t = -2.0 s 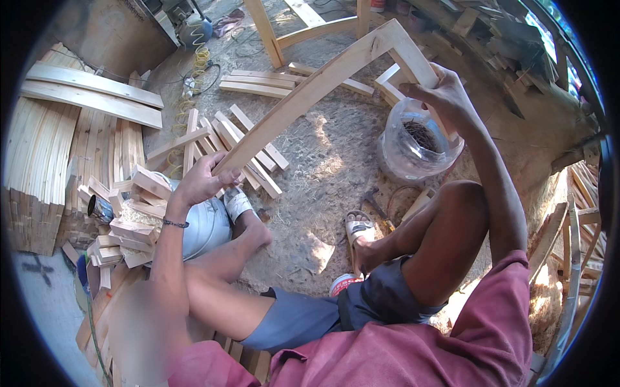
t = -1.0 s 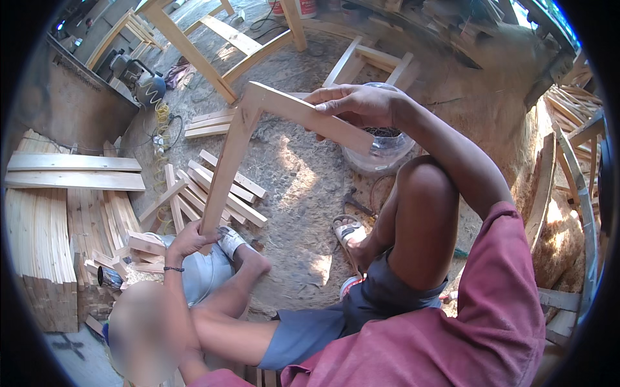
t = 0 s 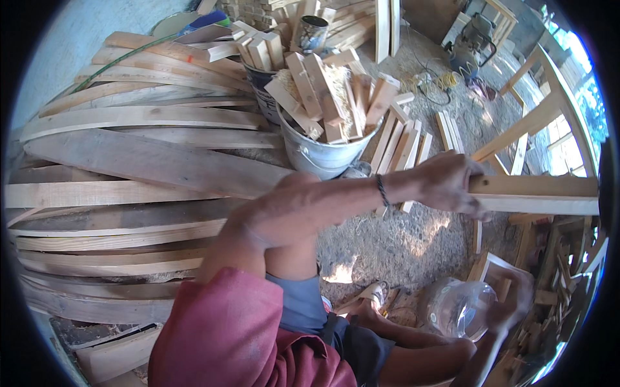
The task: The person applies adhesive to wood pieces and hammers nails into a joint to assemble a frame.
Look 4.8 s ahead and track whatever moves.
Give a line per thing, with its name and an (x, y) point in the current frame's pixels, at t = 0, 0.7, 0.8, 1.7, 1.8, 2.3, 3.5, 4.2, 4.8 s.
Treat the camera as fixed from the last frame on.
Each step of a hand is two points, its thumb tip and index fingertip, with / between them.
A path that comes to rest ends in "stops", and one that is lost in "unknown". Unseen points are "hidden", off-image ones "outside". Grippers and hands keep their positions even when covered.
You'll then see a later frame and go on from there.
L-shaped wooden frame: (538, 193) (536, 132) (532, 127) (569, 148) (549, 159) (490, 244) (458, 260) stops
short wooden block: hidden (269, 54) (271, 54) (355, 110) (361, 150) (404, 270) (404, 272) (425, 257) (426, 256)
white glue bottle: (422, 336) (422, 336) (422, 336) (422, 336) (422, 336) (422, 336) (399, 331) (424, 340) (486, 342)
left hand: (478, 224)/(478, 194) (479, 145)/(481, 105) (475, 140)/(477, 103) (530, 190)/(522, 137) (522, 194)/(515, 143) (413, 231)/(415, 216) (419, 270)/(415, 265) (445, 247)/(440, 259) (447, 232)/(457, 260)
right hand: (496, 281)/(505, 273) (277, 52)/(278, 38) (275, 50)/(276, 37) (393, 82)/(429, 79) (439, 137)/(461, 138) (404, 259)/(421, 262) (422, 306)/(420, 309) (432, 350)/(427, 347) (493, 351)/(497, 334)

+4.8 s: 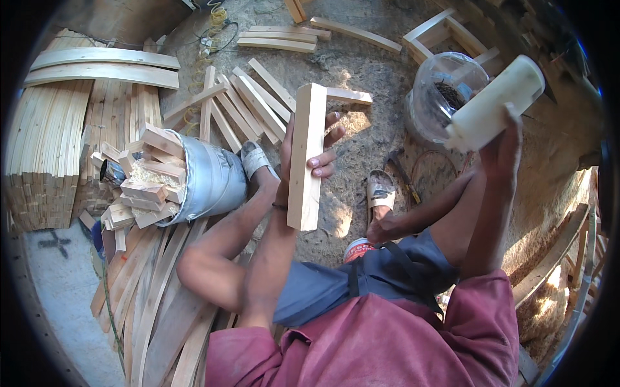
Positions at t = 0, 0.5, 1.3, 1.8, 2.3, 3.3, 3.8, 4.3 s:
short wooden block: (307, 157) (330, 159) (353, 180) (344, 174) (353, 180) (353, 182) (352, 177) (328, 178)
white glue bottle: (496, 104) (436, 69) (403, 91) (443, 93) (423, 103) (430, 108) (426, 105) (429, 168)
left hand: (293, 117)/(334, 114) (344, 181)/(326, 152) (362, 201)/(351, 163) (354, 198)/(344, 164) (362, 201)/(355, 164) (366, 205)/(358, 167) (362, 201)/(353, 165) (336, 175)/(325, 165)
right hand: (513, 108)/(493, 84) (434, 76)/(419, 58) (401, 86)/(393, 78) (445, 88)/(434, 61) (431, 93)/(407, 86) (438, 94)/(419, 84) (431, 88)/(415, 82) (429, 179)/(436, 160)

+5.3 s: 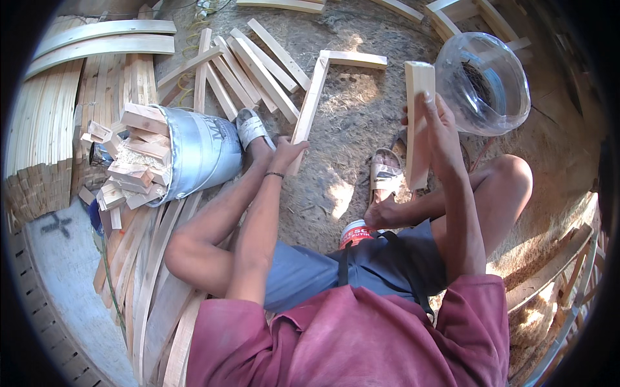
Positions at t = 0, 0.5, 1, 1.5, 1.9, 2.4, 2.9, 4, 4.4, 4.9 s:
L-shaped wooden frame: (310, 104) (315, 105) (242, 53) (266, 48) (285, 52) (288, 56) (283, 56) (284, 65) (287, 69) (323, 79)
short wooden block: (418, 126) (392, 128) (341, 151) (331, 168) (326, 171) (321, 173) stops
left hand: (308, 143)/(296, 145) (315, 142)/(315, 146) (244, 128)/(261, 133) (261, 167)/(267, 154) (284, 179)/(278, 153) (281, 179)/(272, 151) (277, 180)/(266, 148) (275, 183)/(269, 155) (277, 184)/(271, 156) (292, 185)/(282, 152)
right hand: (423, 93)/(408, 95) (389, 103)/(377, 90) (346, 166)/(340, 132) (332, 181)/(323, 145) (319, 187)/(312, 153) (317, 189)/(309, 156) (313, 190)/(306, 156) (312, 190)/(305, 157) (310, 188)/(312, 157) (315, 190)/(316, 163)

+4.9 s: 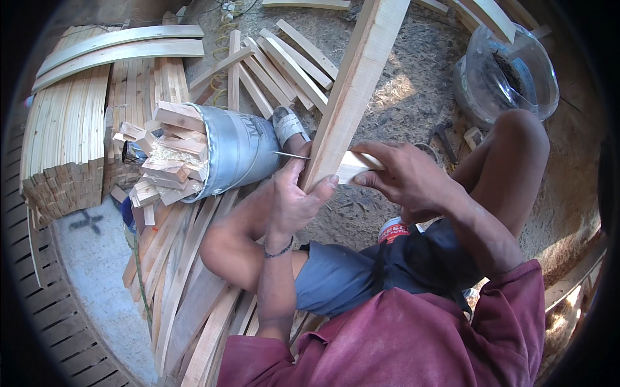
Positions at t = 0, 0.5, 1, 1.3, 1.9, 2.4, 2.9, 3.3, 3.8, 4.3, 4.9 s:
L-shaped wooden frame: (363, 68) (378, 72) (401, 79) (416, 80) (386, 79) (392, 92) (396, 94) (403, 96) (403, 100) (409, 102) (410, 104)
short wooden block: (360, 166) (360, 169) (366, 164) (388, 147) (360, 143) (369, 142) (371, 142) (373, 142) (373, 143) (370, 148) hidden
left hand: (335, 176)/(323, 144) (341, 180)/(330, 149) (344, 180)/(327, 148) (346, 177)/(328, 151) (339, 158)/(325, 134) (352, 155)/(341, 131) (352, 154)/(344, 129) (353, 154)/(347, 129) (352, 157)/(346, 131) (356, 160)/(349, 132) (365, 159)/(356, 130)
right hand: (358, 181)/(358, 154) (361, 182)/(361, 156) (365, 178)/(356, 148) (367, 171)/(358, 147) (351, 152)/(345, 137) (360, 152)/(354, 137) (358, 151)/(353, 140) (359, 151)/(356, 142) (360, 152)/(355, 141) (433, 142)/(443, 126) (460, 152)/(464, 145)

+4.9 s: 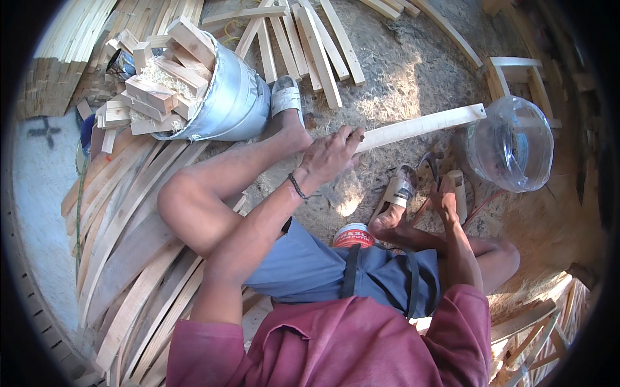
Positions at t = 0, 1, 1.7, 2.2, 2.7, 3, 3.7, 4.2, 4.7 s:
L-shaped wooden frame: (418, 127) (398, 131) (423, 125) (422, 126) (422, 124) (412, 125) (418, 124) (415, 125) (412, 124)
claw hammer: (434, 174) (412, 142) (393, 155) (389, 152) (390, 157) hidden (384, 157) (550, 253) (588, 249)
right hand: (434, 184)/(440, 179) (417, 183)/(414, 162) (412, 183)/(412, 173) (412, 183)/(415, 179) (411, 184)/(414, 181) (547, 252)/(519, 211) (395, 185)/(402, 183) (446, 219)/(428, 209) (490, 213)/(473, 188)

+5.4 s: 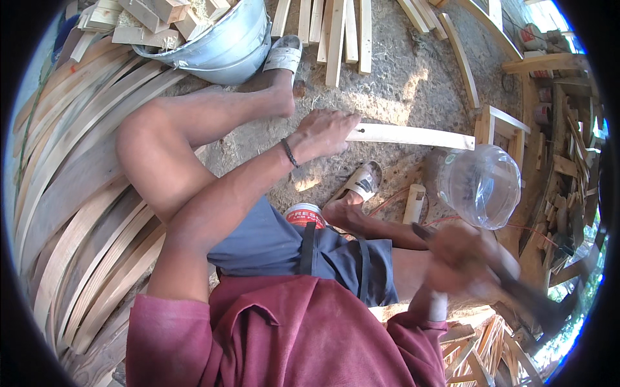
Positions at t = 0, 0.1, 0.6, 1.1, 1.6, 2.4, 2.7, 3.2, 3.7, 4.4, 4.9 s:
L-shaped wooden frame: (411, 134) (423, 140) (413, 137) (413, 137) (412, 136) (409, 127) (417, 130) (410, 134) (408, 128) (416, 131) (410, 130)
claw hammer: (515, 288) (414, 165) (508, 284) (545, 326) (493, 163) (416, 165) (391, 156) (446, 187) (499, 246) (380, 162) (465, 201)
right hand: (455, 247)/(448, 229) (401, 199)/(401, 193) (445, 230)/(435, 222) (521, 303)/(513, 284) (457, 181)/(451, 181) (401, 193)/(396, 193) (387, 185)/(387, 187) (412, 208)/(407, 203) (442, 228)/(425, 214) (378, 193)/(379, 195) (424, 214)/(421, 201)

